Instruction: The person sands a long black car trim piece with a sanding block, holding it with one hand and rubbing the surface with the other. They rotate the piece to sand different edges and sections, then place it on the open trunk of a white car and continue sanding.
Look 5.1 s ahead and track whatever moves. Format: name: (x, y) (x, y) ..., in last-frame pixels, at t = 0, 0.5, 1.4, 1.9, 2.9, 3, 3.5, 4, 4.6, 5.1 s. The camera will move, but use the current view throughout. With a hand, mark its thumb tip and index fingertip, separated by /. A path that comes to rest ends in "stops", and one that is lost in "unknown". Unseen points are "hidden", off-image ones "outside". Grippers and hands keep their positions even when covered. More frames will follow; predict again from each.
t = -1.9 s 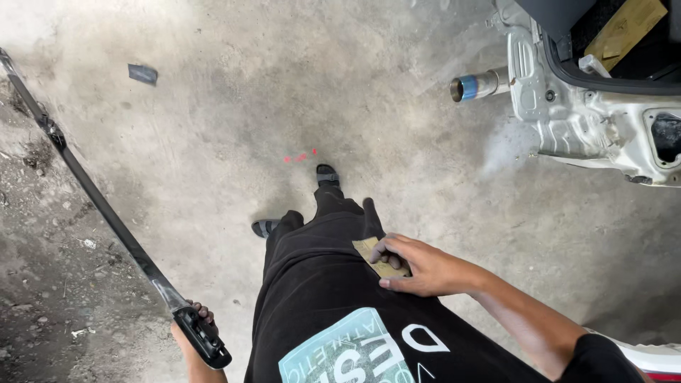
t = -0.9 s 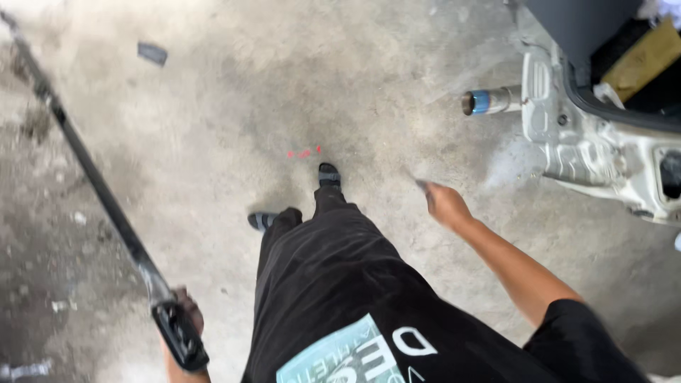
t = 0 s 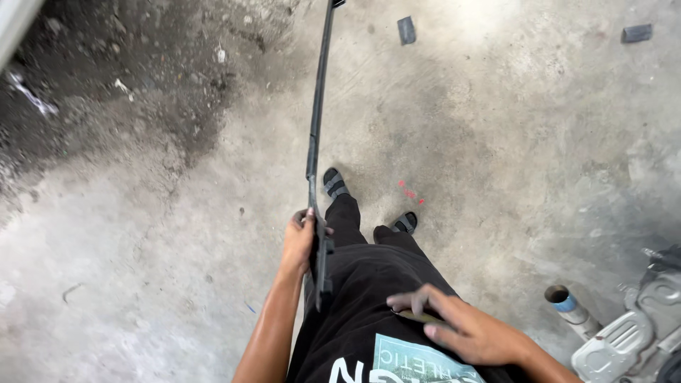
long black car trim piece: (315, 138) (329, 161) (325, 145) (328, 145) (333, 152) (335, 158) (349, 165) (340, 158) (346, 163) (339, 158)
folded tan and gray sandpaper: (422, 318) (339, 184) (377, 168) (339, 174) (351, 184) (345, 170) (351, 189) (331, 167) (345, 181) (360, 202)
left hand: (312, 207)/(318, 212) (337, 220)/(336, 224) (326, 197)/(340, 203) (337, 199)/(336, 197) (343, 209)/(332, 205) (342, 211)/(333, 206) (345, 215)/(373, 221) (348, 206)/(354, 201) (357, 210)/(346, 204) (352, 207)/(350, 205)
right hand: (428, 330)/(399, 300) (338, 198)/(334, 180) (396, 158)/(373, 164) (338, 195)/(335, 178) (344, 198)/(342, 183) (342, 196)/(341, 180) (348, 206)/(348, 194) (345, 189)/(332, 176) (349, 208)/(343, 192) (360, 218)/(350, 198)

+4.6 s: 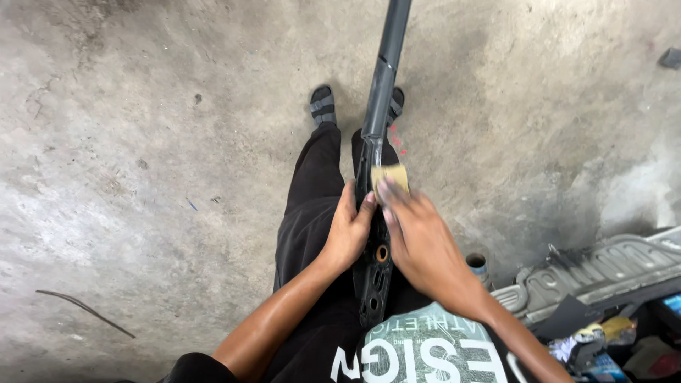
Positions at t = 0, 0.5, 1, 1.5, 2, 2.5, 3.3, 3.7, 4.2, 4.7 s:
long black car trim piece: (375, 128) (373, 124) (371, 129) (373, 129) (369, 127) (364, 123) (367, 124) (365, 124) stops
folded tan and gray sandpaper: (389, 181) (397, 209) (391, 192) (389, 170) (396, 207) (396, 171) (379, 166) (379, 185) (427, 201) (389, 200)
right hand: (387, 219)/(381, 191) (393, 229)/(386, 199) (390, 230)/(385, 198) (388, 214)/(383, 184) (395, 235)/(385, 206) (412, 201)/(413, 181) (376, 198)/(381, 196) (378, 202)/(370, 187) (433, 221)/(423, 204) (389, 210)/(396, 216)

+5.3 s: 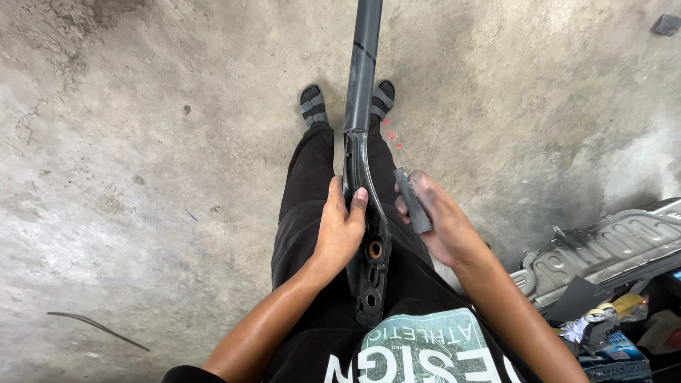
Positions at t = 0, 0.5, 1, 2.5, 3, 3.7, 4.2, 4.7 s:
long black car trim piece: (356, 123) (362, 127) (363, 131) (364, 132) (363, 134) (362, 136) (358, 136) (351, 137)
folded tan and gray sandpaper: (412, 201) (397, 200) (398, 201) (385, 182) (386, 184) (400, 222) (394, 199) (384, 224)
left hand: (365, 189)/(360, 184) (370, 192)/(361, 184) (371, 195)/(362, 186) (371, 200)/(362, 194) (370, 199)/(361, 192) (367, 198)/(355, 189) (367, 198)/(344, 183) (357, 202)/(344, 190)
right hand: (420, 183)/(404, 190) (395, 187)/(394, 195) (382, 204)/(393, 207) (371, 170)/(379, 178) (377, 189)/(383, 199) (384, 215)/(386, 223) (384, 201)/(388, 207) (366, 218)/(372, 218)

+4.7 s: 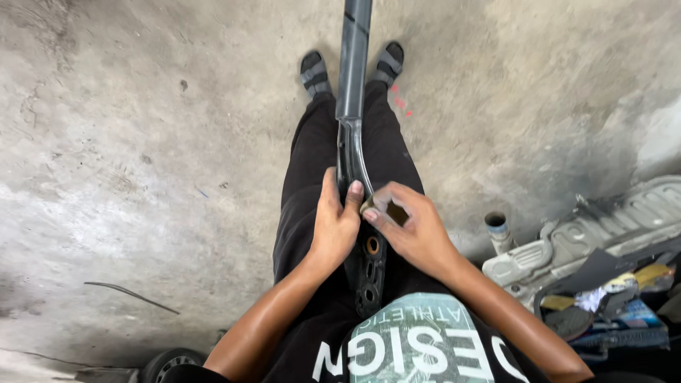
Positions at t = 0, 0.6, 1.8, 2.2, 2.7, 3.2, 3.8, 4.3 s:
long black car trim piece: (349, 113) (348, 117) (350, 119) (347, 122) (351, 120) (354, 118) (348, 112) (366, 127)
folded tan and gray sandpaper: (383, 211) (373, 169) (383, 214) (382, 211) (376, 151) (380, 168) (372, 141) (386, 154)
left hand: (357, 184)/(345, 170) (356, 193)/(334, 176) (359, 189)/(333, 172) (357, 194)/(331, 176) (363, 195)/(354, 182) (365, 193)/(345, 171) (359, 187)/(349, 181) (379, 196)/(371, 187)
right hand: (364, 205)/(371, 204) (363, 179)/(367, 180) (372, 212)/(374, 213) (373, 208)/(379, 212) (364, 157)/(369, 162) (360, 147)/(366, 153) (358, 141)/(367, 151) (376, 146)/(383, 157)

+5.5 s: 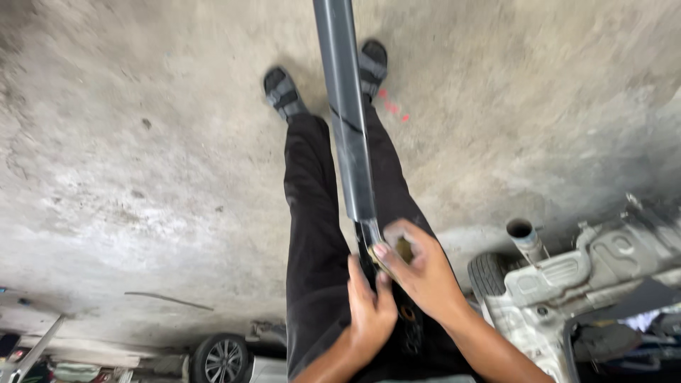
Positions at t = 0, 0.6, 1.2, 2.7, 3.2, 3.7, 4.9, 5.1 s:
long black car trim piece: (356, 181) (357, 181) (362, 184) hidden hidden (500, 328) outside outside
folded tan and gray sandpaper: (394, 252) (423, 287) (425, 255) (404, 258) (425, 258) (547, 379) outside outside
right hand: (372, 232)/(382, 237) (421, 312)/(385, 248) (411, 277)/(372, 240) (406, 248)/(407, 233) (424, 265)/(422, 245) (542, 377)/(550, 366) outside outside

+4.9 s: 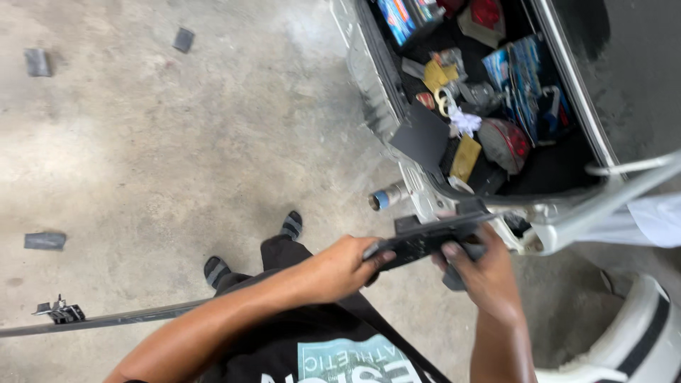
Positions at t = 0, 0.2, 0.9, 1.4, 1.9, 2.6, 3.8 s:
long black car trim piece: (181, 311) (170, 308) (255, 295) (249, 281) (340, 186) (357, 186) (361, 182)
folded tan and gray sandpaper: (460, 268) (459, 267) (463, 250) (450, 227) (368, 217) (375, 210) (377, 208)
left hand: (391, 259)/(384, 264) (397, 256)/(384, 267) (354, 215)/(360, 278) (339, 196)/(352, 262) (309, 190)/(331, 207) (330, 219)/(342, 182) (335, 212)/(342, 180)
right hand: (442, 244)/(441, 224) (466, 247)/(453, 217) (519, 250)/(468, 197) (497, 211)/(477, 185) (379, 209)/(371, 201) (362, 190)/(380, 201) (370, 187)/(387, 198)

